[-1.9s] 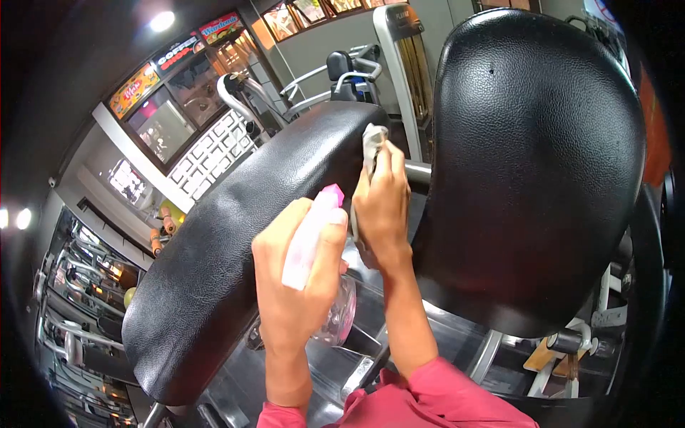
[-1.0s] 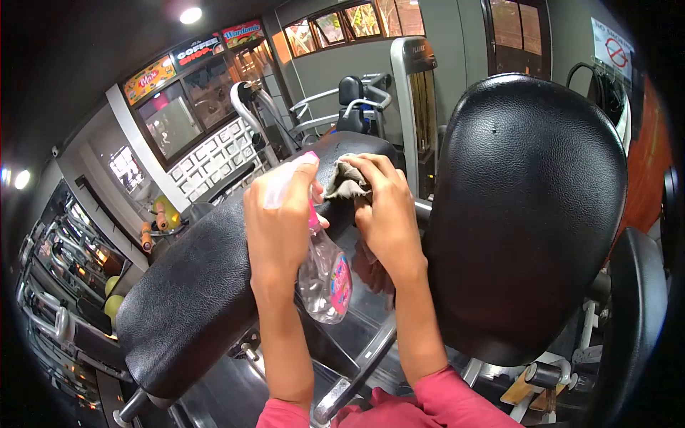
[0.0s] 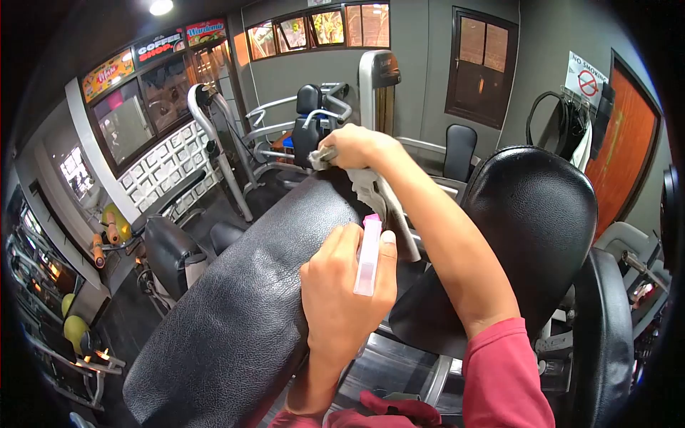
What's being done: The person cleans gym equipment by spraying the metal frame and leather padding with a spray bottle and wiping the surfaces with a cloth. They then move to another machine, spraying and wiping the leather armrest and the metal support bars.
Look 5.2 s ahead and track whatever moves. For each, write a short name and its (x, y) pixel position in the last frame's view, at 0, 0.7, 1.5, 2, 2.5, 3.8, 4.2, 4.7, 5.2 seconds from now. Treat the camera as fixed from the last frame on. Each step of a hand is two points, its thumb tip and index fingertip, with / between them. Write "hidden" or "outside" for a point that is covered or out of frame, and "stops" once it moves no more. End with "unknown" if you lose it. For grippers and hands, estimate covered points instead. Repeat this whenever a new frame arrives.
clear spray bottle with pink nozzle: (367, 267) (371, 270) (372, 269) (366, 268) (359, 271) (330, 320) (333, 322) (329, 323) (307, 352)
gray cleaning cloth: (366, 187) (380, 197) (375, 193) (360, 200) (329, 192) (338, 212) (329, 216) (340, 230) (352, 243)
left hand: (384, 236)/(371, 250) (388, 239)/(374, 247) (386, 238)/(373, 251) (384, 235)/(368, 254) (377, 235)/(364, 254) (349, 280)/(334, 306) (353, 282)/(339, 305) (354, 283)/(338, 301) (335, 307)/(325, 324)
right hand: (343, 164)/(324, 152) (357, 167)/(339, 160) (384, 185)/(368, 177) (369, 197)/(349, 187) (342, 192)/(320, 180) (325, 212)/(314, 195) (297, 200)/(288, 186) (299, 214)/(286, 203) (304, 230)/(290, 213)

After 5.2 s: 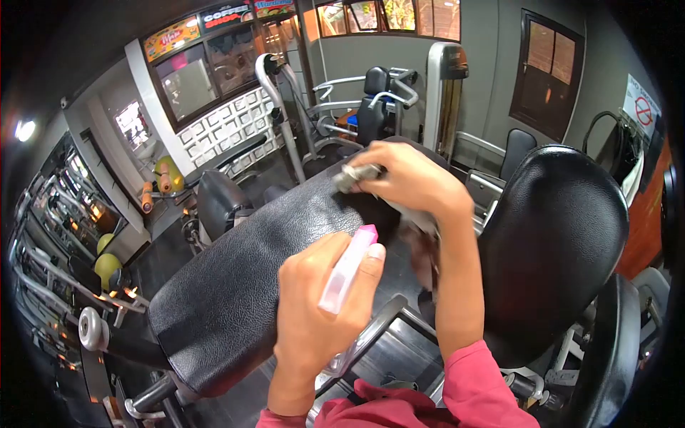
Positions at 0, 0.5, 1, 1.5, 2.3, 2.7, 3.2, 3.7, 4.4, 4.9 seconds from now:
clear spray bottle with pink nozzle: (340, 289) (308, 339) (290, 354) (266, 381) (241, 395) (214, 378) (207, 384) (184, 406) (188, 421) (183, 418)
gray cleaning cloth: (401, 209) (410, 221) (375, 233) (395, 243) (347, 222) (396, 251) (347, 244) (336, 239) (319, 287) (304, 306)
left hand: (376, 250)/(363, 267) (323, 241)/(324, 265) (268, 249)/(283, 275) (212, 293)/(250, 315) (209, 309)/(237, 321) (204, 267)/(227, 292) (178, 283)/(219, 310) (154, 328)/(198, 344) (170, 353)/(194, 375) (158, 364)/(188, 363)
right hand: (360, 189)/(350, 172) (373, 207)/(358, 185) (331, 206)/(317, 190) (350, 224)/(331, 203) (291, 192)/(279, 172) (358, 237)/(335, 218) (296, 226)/(271, 209) (263, 216)/(249, 194) (286, 279)/(249, 268) (244, 294)/(217, 277)

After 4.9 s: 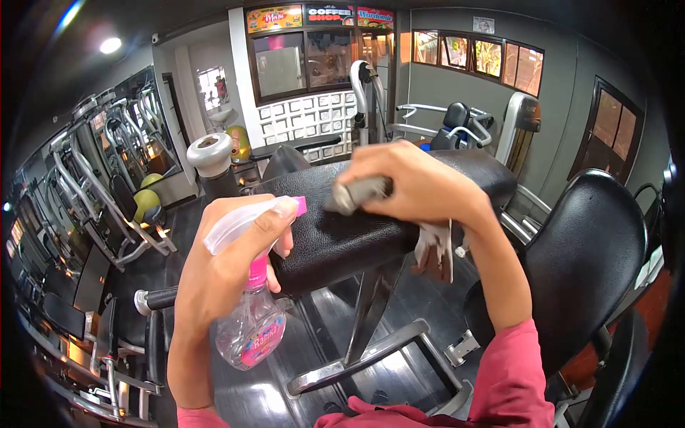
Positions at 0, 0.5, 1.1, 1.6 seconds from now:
clear spray bottle with pink nozzle: (253, 294) (233, 306) (213, 303) (211, 305)
gray cleaning cloth: (417, 225) (410, 216) (379, 231) (364, 238)
left hand: (287, 205)/(296, 236) (258, 218)/(269, 245) (225, 217)/(242, 254) (217, 220)/(239, 252)
right hand: (369, 201)/(348, 181) (351, 187)/(332, 167) (316, 221)/(292, 204) (281, 200)/(261, 178)

